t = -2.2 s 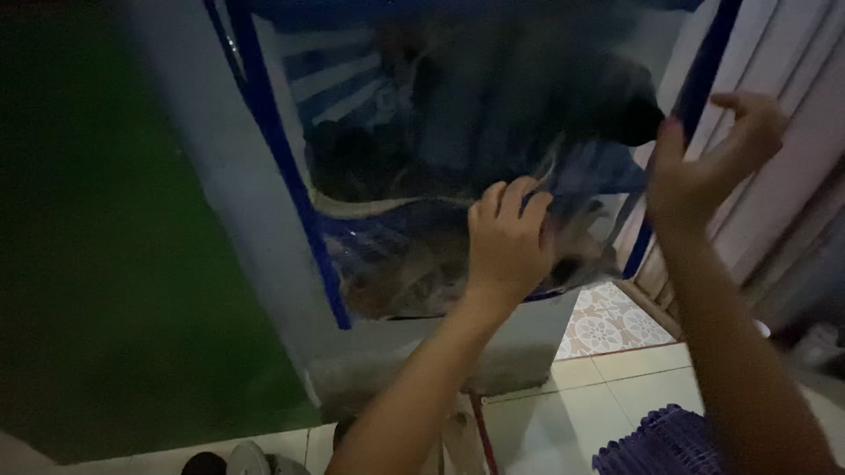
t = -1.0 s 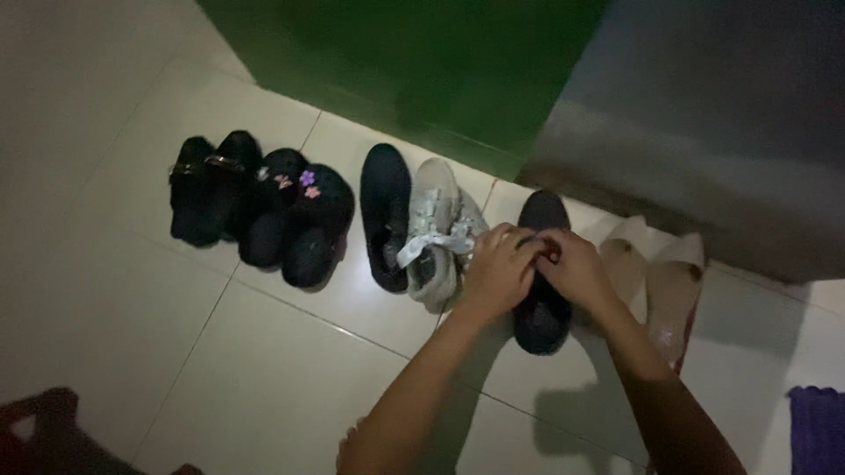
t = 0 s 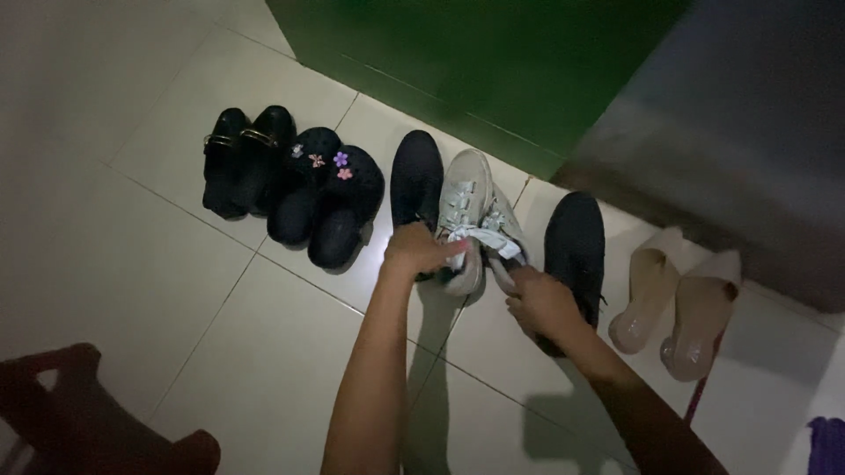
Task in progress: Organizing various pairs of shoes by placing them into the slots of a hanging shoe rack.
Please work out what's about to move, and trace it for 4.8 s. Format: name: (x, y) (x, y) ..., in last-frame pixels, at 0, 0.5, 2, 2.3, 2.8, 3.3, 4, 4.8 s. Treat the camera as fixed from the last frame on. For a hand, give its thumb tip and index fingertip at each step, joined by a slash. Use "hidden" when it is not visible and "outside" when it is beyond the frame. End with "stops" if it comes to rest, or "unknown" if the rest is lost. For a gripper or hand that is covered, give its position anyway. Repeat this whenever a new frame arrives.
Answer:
white sneaker with ribbon laces: (463, 222) (450, 200) hidden hidden hidden hidden hidden hidden
left hand: (470, 249)/(428, 263) (461, 238)/(449, 251) unknown

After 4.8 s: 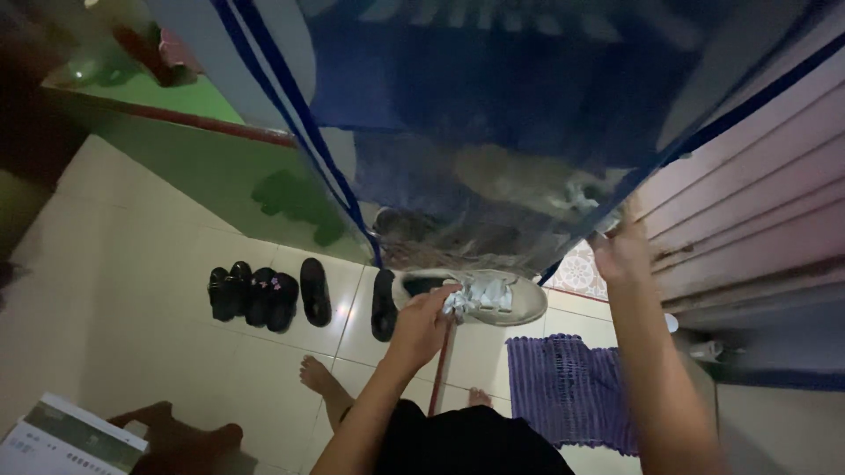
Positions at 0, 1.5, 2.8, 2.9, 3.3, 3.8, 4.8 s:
white sneaker with ribbon laces: (475, 297) (391, 260) (264, 218) (274, 214) (320, 205) (335, 188) (411, 188)
white sneaker with ribbon laces: (544, 185) (422, 189) stops
left hand: (445, 317)/(458, 287) (338, 276)/(307, 257) (250, 249)/(223, 243) (262, 242)/(236, 234) (309, 213)/(292, 202) (337, 192)/(327, 184) (358, 177)/(379, 181)
right hand: (621, 202)/(615, 190) (461, 246)/(463, 237) (371, 212)/(353, 202) (374, 215)/(353, 205) (382, 221)/(357, 215) (369, 221)/(354, 214) (500, 220)/(502, 213)

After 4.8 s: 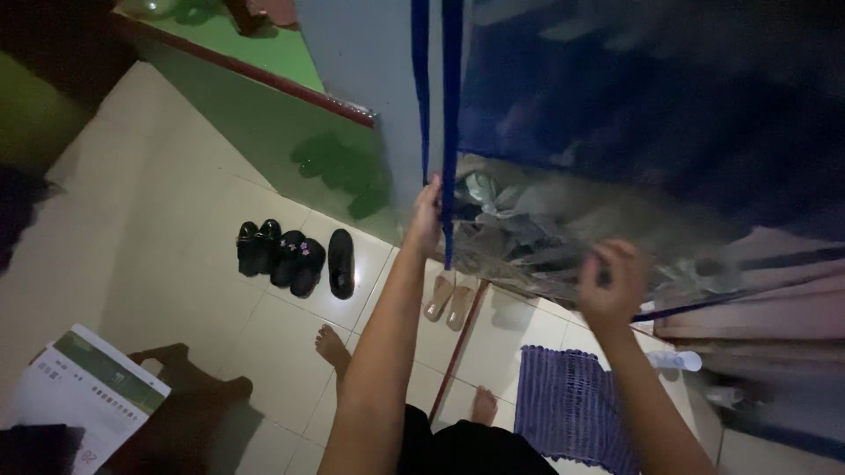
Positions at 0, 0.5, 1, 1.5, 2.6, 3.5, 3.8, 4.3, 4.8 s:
white sneaker with ribbon laces: (499, 201) (501, 196) (490, 192) (482, 195) (496, 219) stops
white sneaker with ribbon laces: (654, 244) (654, 244) (656, 246) (656, 249) (638, 263) stops
left hand: (435, 175)/(453, 182) (419, 166)/(436, 170) (433, 163)/(433, 171) (422, 165)/(427, 164) (410, 191)/(410, 179) (471, 245)/(446, 220) (520, 283)/(526, 250) (487, 299)/(484, 258) (333, 305)/(317, 280)
right hand: (589, 253)/(595, 247) (776, 287)/(755, 264) (694, 264)/(687, 270) (710, 253)/(699, 244) (713, 287)/(703, 273) (678, 285)/(680, 265) (610, 309)/(668, 297) (517, 319)/(557, 277) (337, 294)/(339, 251)

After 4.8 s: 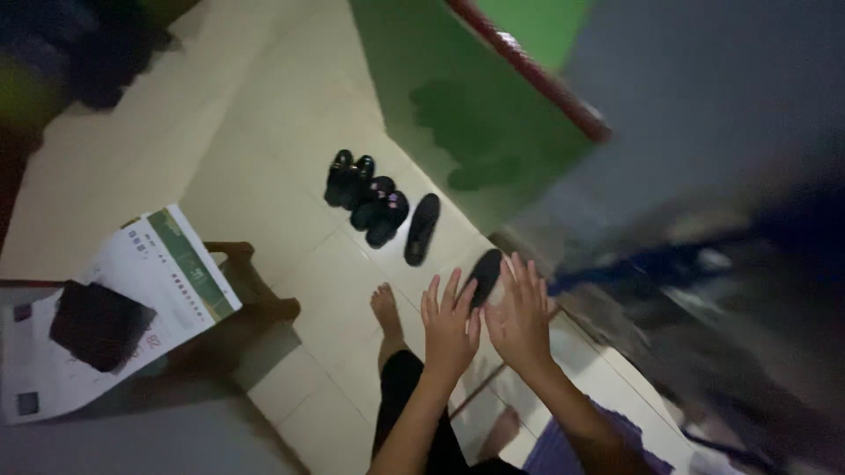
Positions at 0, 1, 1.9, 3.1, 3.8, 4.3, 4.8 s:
black slip-on shoe: (421, 230) (421, 230) (432, 256) (486, 333) outside outside outside
black slip-on shoe: (483, 276) (483, 276) (504, 324) (563, 372) outside outside outside
left hand: (476, 310)/(473, 281) (442, 302)/(454, 281) (425, 307)/(421, 294) (507, 315)/(508, 290) outside/(627, 456) outside/(712, 470) outside
right hand: (485, 302)/(505, 262) (473, 311)/(485, 292) (475, 354)/(484, 356) outside outside outside outside

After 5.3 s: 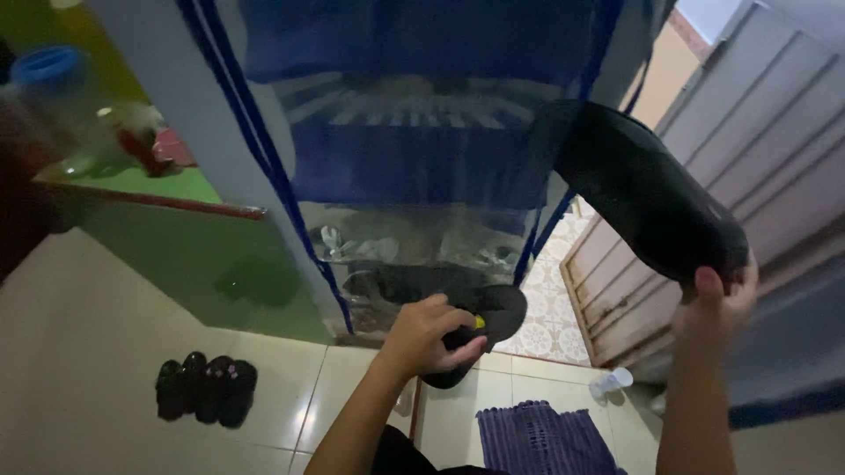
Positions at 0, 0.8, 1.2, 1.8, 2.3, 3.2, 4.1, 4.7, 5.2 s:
black slip-on shoe: (478, 330) (400, 314) (386, 303) (353, 311) (285, 297) (111, 215) (209, 157) (290, 131) (336, 121)
black slip-on shoe: (640, 191) (479, 152) (431, 149) stops
left hand: (482, 341)/(469, 326) (419, 326)/(402, 320) (386, 334)/(371, 324) (315, 362)/(293, 346) (215, 347)/(208, 336) (126, 313)/(73, 302) (201, 219)/(169, 191) (277, 167)/(264, 132) (282, 174)/(293, 154)
right hand: (714, 280)/(724, 240) (575, 158)/(567, 148) (573, 205)/(562, 200) (426, 295)/(417, 295) (380, 269)/(382, 268) (289, 160)/(274, 151) (298, 181)/(274, 178) (292, 181)/(268, 175) (291, 172)/(272, 164)

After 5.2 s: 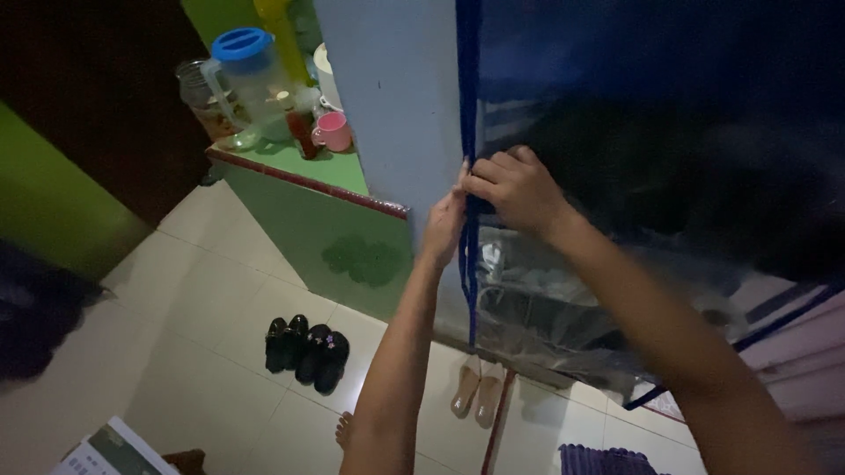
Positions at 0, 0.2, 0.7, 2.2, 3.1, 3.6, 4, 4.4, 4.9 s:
left hand: (463, 190)/(473, 168) (483, 205)/(476, 173) (460, 189)/(459, 185) (536, 252)/(528, 212) (566, 312)/(560, 267) (503, 392)/(492, 355) (460, 436)/(455, 402) (473, 423)/(471, 396) (469, 382)/(465, 393)
right hand: (482, 192)/(466, 181) (479, 214)/(468, 185) (604, 246)/(610, 233) (746, 268)/(803, 264) (666, 319)/(694, 309) (535, 377)/(546, 349) (485, 418)/(490, 393) (487, 417)/(498, 402) (482, 415)/(503, 420)

